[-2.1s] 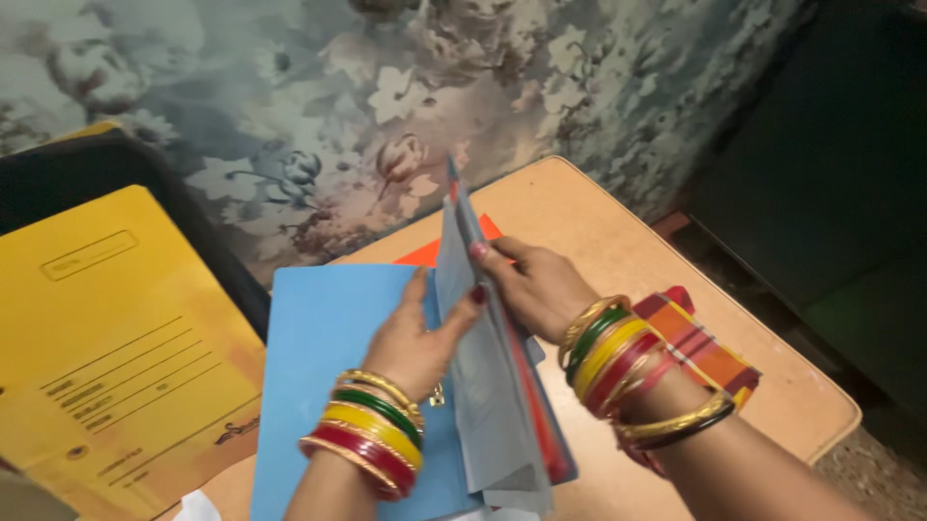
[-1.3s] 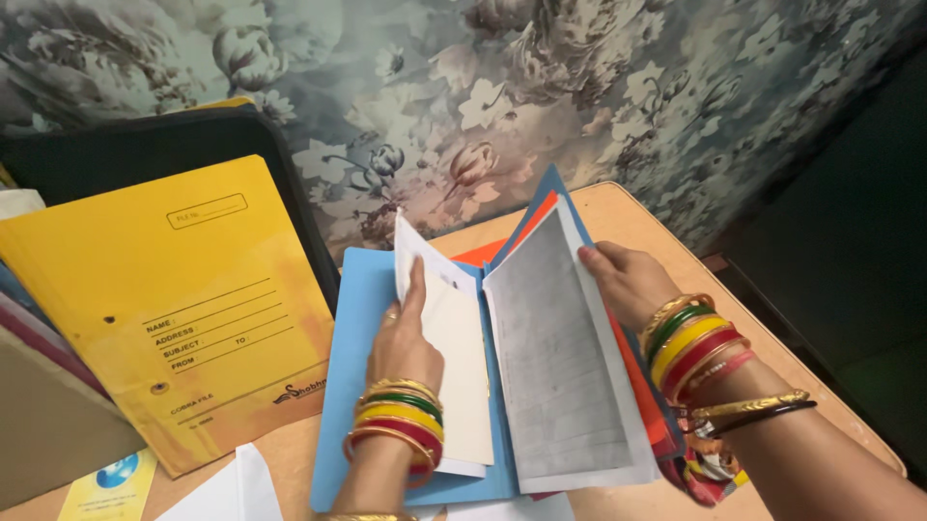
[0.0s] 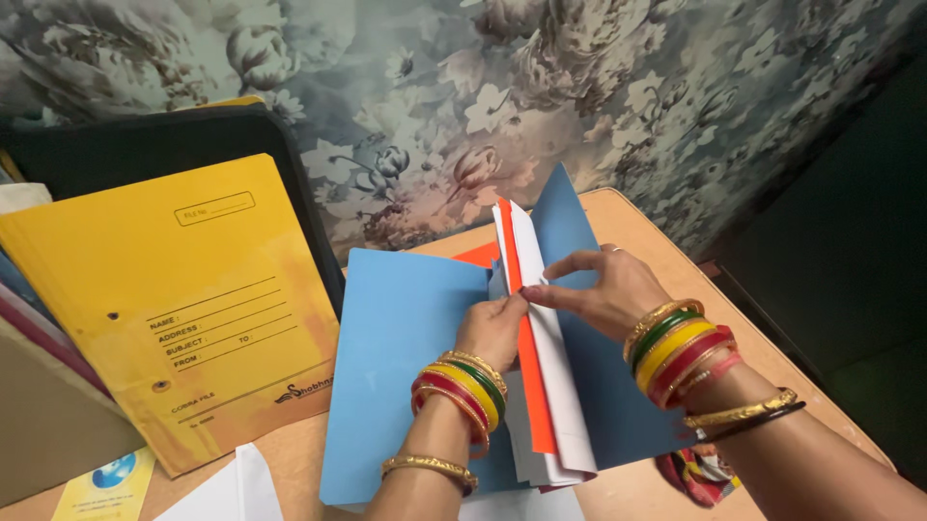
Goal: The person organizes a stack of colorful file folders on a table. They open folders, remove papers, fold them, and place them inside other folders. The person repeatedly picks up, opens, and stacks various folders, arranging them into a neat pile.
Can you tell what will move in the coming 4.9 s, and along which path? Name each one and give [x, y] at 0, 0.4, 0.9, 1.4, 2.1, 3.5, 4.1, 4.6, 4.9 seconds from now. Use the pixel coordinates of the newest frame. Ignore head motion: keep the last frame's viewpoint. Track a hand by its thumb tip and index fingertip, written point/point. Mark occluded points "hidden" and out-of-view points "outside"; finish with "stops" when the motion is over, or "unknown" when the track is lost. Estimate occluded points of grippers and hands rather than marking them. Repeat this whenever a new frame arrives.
blue file folder: [485, 369] [489, 369] [493, 365] [493, 359] [488, 361] [473, 368] [477, 352] [602, 332] [622, 359]
bundle of documents: [539, 355] [543, 355] [565, 358] [529, 351] [518, 347] [605, 372] [595, 358] [638, 465] [658, 472]
left hand: [525, 290]/[535, 307] [537, 297]/[534, 307] [515, 270]/[530, 298] [434, 327]/[430, 268] [423, 330]/[432, 294] [551, 386]/[518, 331] [383, 330]/[353, 329] [635, 288]/[559, 279] [577, 333]/[534, 327]
right hand: [535, 298]/[558, 280] [553, 288]/[574, 278] [559, 261]/[579, 275] [611, 287]/[593, 220] [587, 309]/[566, 278] [685, 339]/[693, 326] [534, 372]/[534, 332] [613, 312]/[626, 292] [719, 301]/[705, 314]

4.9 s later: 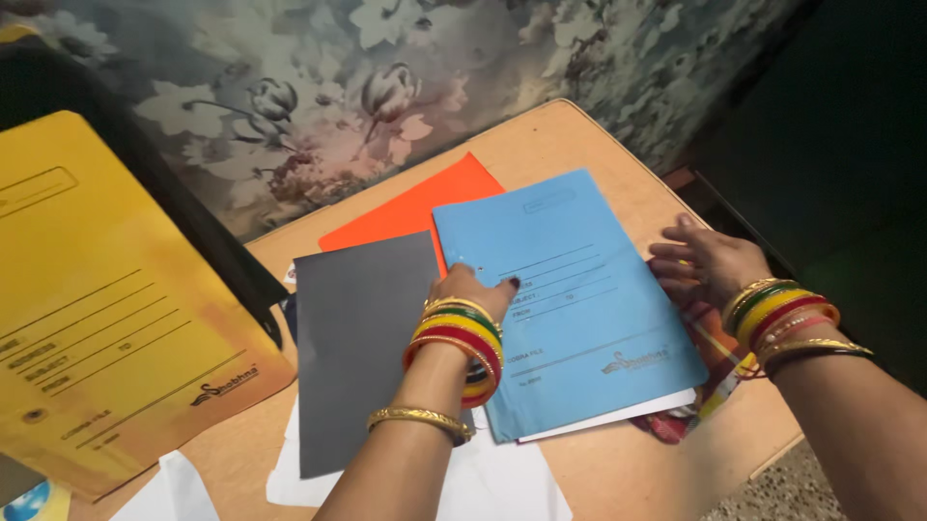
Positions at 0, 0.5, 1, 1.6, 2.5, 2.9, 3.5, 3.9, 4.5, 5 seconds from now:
blue file folder: [565, 304] [556, 315] [496, 137] [390, 183] outside outside outside outside stops
bundle of documents: [616, 417] [608, 436] hidden hidden hidden hidden hidden hidden hidden hidden
navy document envelope: hidden hidden [470, 314] [470, 314] [470, 314] [470, 314] [470, 314] [470, 314] [478, 317] [487, 321]
left hand: [516, 280]/[474, 279] [494, 296]/[449, 293] [423, 229]/[376, 168] [327, 293]/[289, 270] outside outside outside outside [385, 378]/[351, 339] [402, 391]/[360, 340]
right hand: [677, 216]/[665, 232] [603, 260]/[641, 262] [612, 134]/[607, 135] [494, 246]/[505, 194] outside outside outside [112, 385]/[115, 326] [478, 313]/[531, 266] [501, 307]/[521, 295]

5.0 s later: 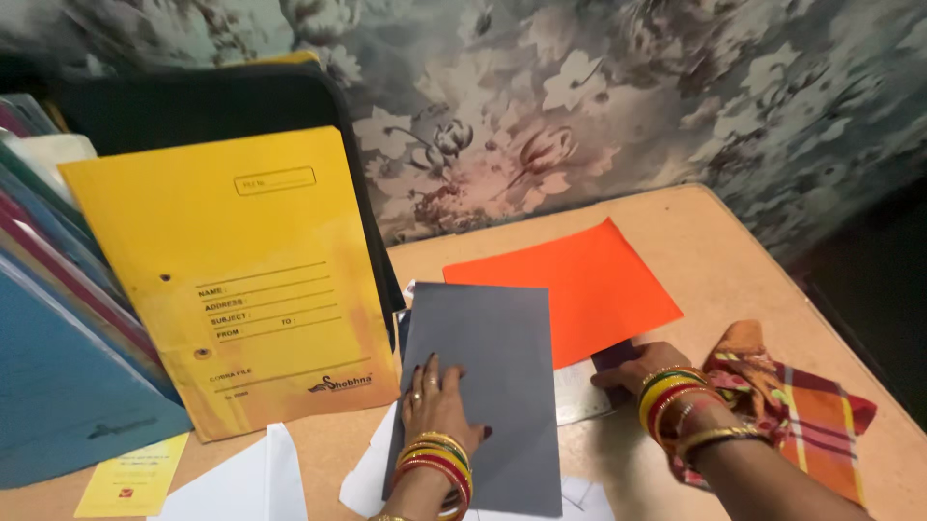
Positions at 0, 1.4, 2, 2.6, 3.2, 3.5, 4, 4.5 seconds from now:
navy document envelope: [582, 388] [540, 384] [501, 381] [533, 368] [644, 221] [617, 288] [509, 193] [457, 202]
red checkered cloth: [789, 412] [689, 365] [559, 335] [541, 366] [661, 390] stops
dark grey sheet: [485, 394] [497, 423] stops
left hand: [490, 433]/[459, 370] [487, 402]/[463, 362] [475, 407]/[451, 365] [474, 362]/[441, 352] [554, 235]/[568, 166] [479, 260]/[519, 276] [325, 256]/[314, 156] [363, 229]/[367, 215]
right hand: [599, 378]/[619, 371] [693, 336]/[709, 301] [505, 343]/[512, 302] [500, 411]/[490, 355] [680, 254]/[642, 284] [682, 179]/[593, 228] [547, 219]/[553, 185] [513, 211]/[524, 178]

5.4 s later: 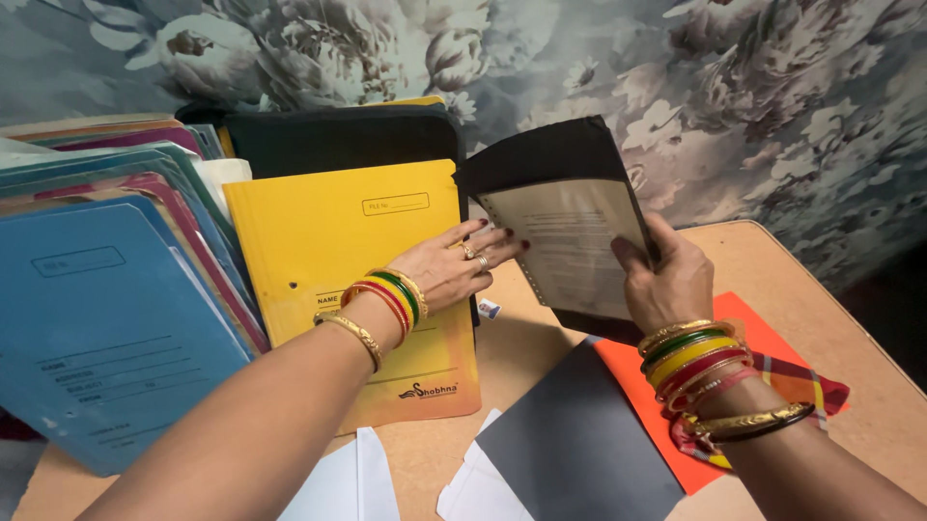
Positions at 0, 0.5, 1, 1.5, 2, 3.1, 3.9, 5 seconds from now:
yellow file folder: [355, 289] [352, 306] [305, 334] [315, 327] [370, 295] [363, 244] [364, 272] [344, 264]
navy document envelope: [565, 232] [589, 212] [521, 237] [394, 463] [429, 441] [398, 402] [423, 412] [470, 190]
folded white printed paper: [340, 485] [340, 485] [340, 485] [340, 485] [340, 485] [340, 485] [340, 485] outside
left hand: [470, 285]/[467, 279] [455, 309]/[473, 292] [414, 337]/[421, 324] [419, 326]/[447, 306] [324, 398]/[375, 334] [302, 339]/[249, 327] [331, 395]/[291, 319] outside/[372, 515]
right hand: [617, 242]/[624, 218] [652, 216]/[660, 197] [558, 250]/[573, 223] [485, 260]/[452, 269] [484, 370]/[490, 343] [478, 357]/[484, 332] [475, 398]/[506, 320] [495, 403]/[452, 367]

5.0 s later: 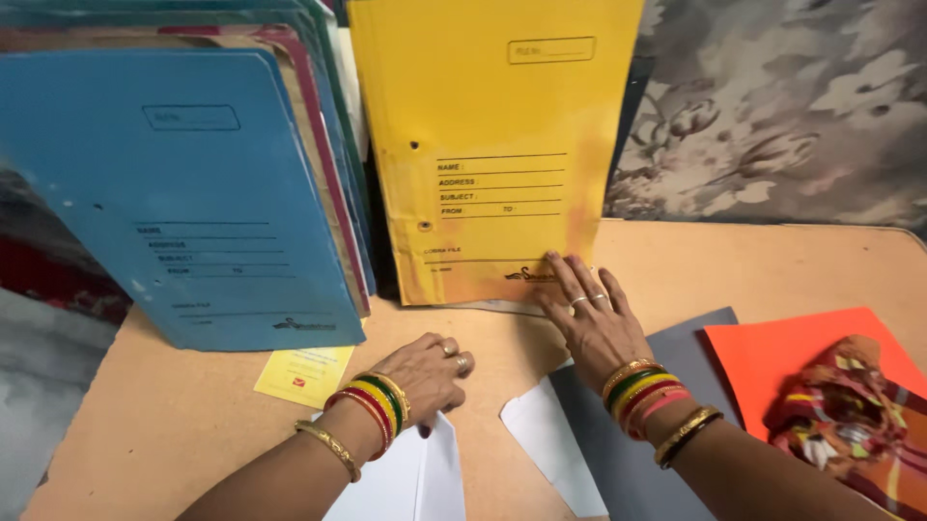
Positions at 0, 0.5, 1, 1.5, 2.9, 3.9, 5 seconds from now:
blue file folder: [181, 203] [181, 203] [181, 203] [181, 203] [181, 203] [181, 203] [198, 213]
folded white printed paper: [413, 475] [589, 405] [637, 401] [623, 381] [659, 404] [515, 366] [429, 274]
left hand: [426, 431]/[437, 411] [522, 276]/[475, 201] [560, 284]/[561, 277] [524, 303]/[516, 271] [476, 290]/[472, 274] [395, 265]/[377, 272] [322, 214]/[164, 135]
right hand: [577, 336]/[540, 291] [584, 330]/[580, 308] [604, 295]/[651, 263] [631, 320]/[628, 289] [694, 312]/[681, 304] [532, 263]/[534, 255] [509, 211]/[542, 181]

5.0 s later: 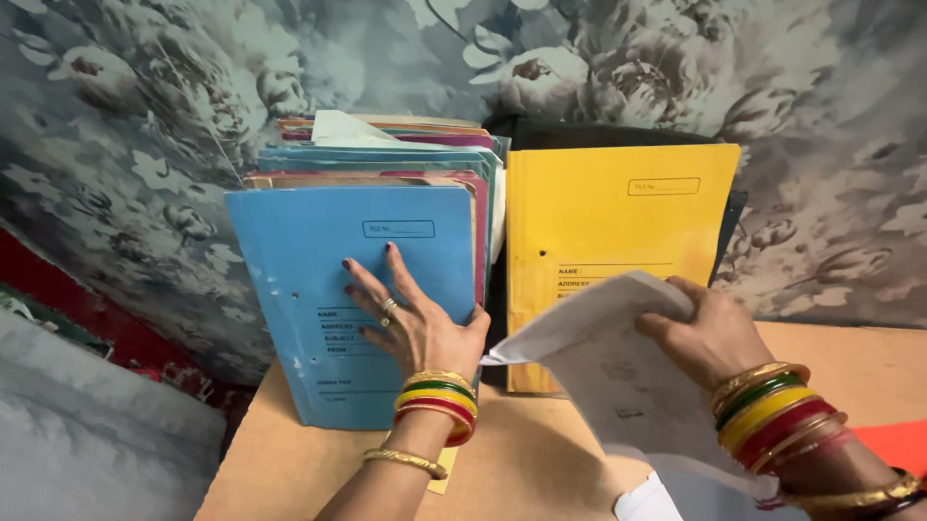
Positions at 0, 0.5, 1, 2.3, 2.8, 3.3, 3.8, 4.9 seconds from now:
folded white printed paper: [623, 376] [538, 349] [488, 303] [479, 262] hidden hidden hidden hidden
dark grey sheet: [732, 453] [732, 453] [732, 453] [732, 453] [732, 453] [732, 453] [732, 453] [904, 500]
left hand: [482, 311]/[382, 246] [452, 343]/[338, 250] [443, 354]/[315, 260] [461, 325]/[334, 264] [453, 327]/[384, 254] [443, 355]/[422, 278] [705, 459]/[687, 411] [792, 428]/[763, 411]
right hand: [645, 317]/[667, 290] [573, 303]/[565, 302] [488, 294]/[492, 288] [466, 299]/[450, 309] [475, 323]/[471, 310] [522, 316]/[525, 302] [797, 455]/[798, 435] [920, 476]/[902, 462]

